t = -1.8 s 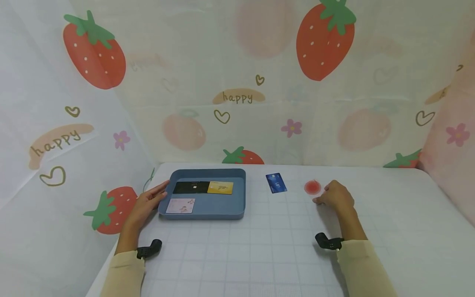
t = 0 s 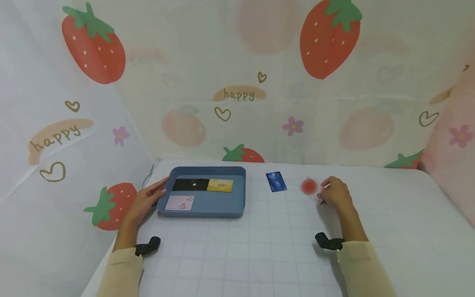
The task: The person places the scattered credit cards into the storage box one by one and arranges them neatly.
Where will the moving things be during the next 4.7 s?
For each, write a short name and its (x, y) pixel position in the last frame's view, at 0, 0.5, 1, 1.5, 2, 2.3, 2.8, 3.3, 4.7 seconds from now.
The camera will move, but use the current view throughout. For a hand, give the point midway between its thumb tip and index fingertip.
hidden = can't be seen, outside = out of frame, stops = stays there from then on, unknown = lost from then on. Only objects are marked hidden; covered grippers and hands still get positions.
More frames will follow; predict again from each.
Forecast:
white card with red circle: (312, 188) (309, 185) (303, 182) (290, 184) (279, 186) (271, 188) (261, 192) (250, 194) (220, 200)
right hand: (313, 188) (308, 183) (302, 179) (290, 178) (279, 180) (272, 182) (262, 185) (252, 187) (224, 192)

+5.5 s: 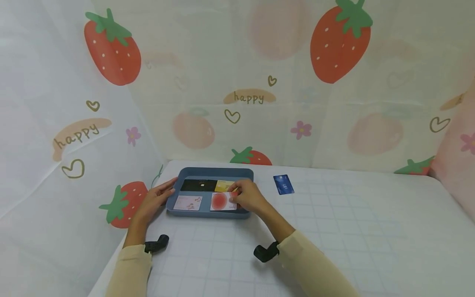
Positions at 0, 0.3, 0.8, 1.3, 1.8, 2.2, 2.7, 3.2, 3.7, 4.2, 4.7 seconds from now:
white card with red circle: (223, 201) (223, 203) (220, 202) (217, 202) stops
right hand: (226, 193) (225, 194) (223, 195) (221, 195) (218, 195) (217, 195) (217, 195) (218, 193) (221, 192) (226, 187) (240, 183)

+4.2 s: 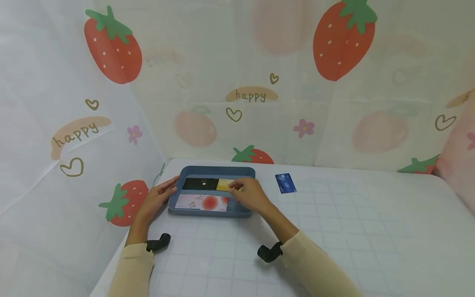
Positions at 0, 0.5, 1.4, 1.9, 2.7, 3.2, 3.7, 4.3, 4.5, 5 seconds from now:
right hand: (227, 186) (242, 183) (260, 175) (272, 173) (284, 180) (283, 182) (283, 184) (283, 186) (284, 185) (285, 182)

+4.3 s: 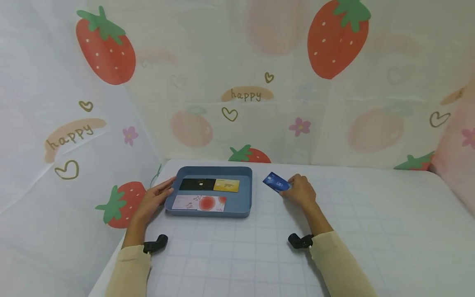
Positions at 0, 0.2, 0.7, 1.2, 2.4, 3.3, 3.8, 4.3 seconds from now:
blue credit card: (277, 183) (277, 183) (276, 185) (279, 183) (272, 179) (255, 186) (246, 191) (238, 193)
right hand: (280, 185) (281, 184) (282, 181) (283, 179) (277, 174) (261, 179) (251, 183) (243, 185)

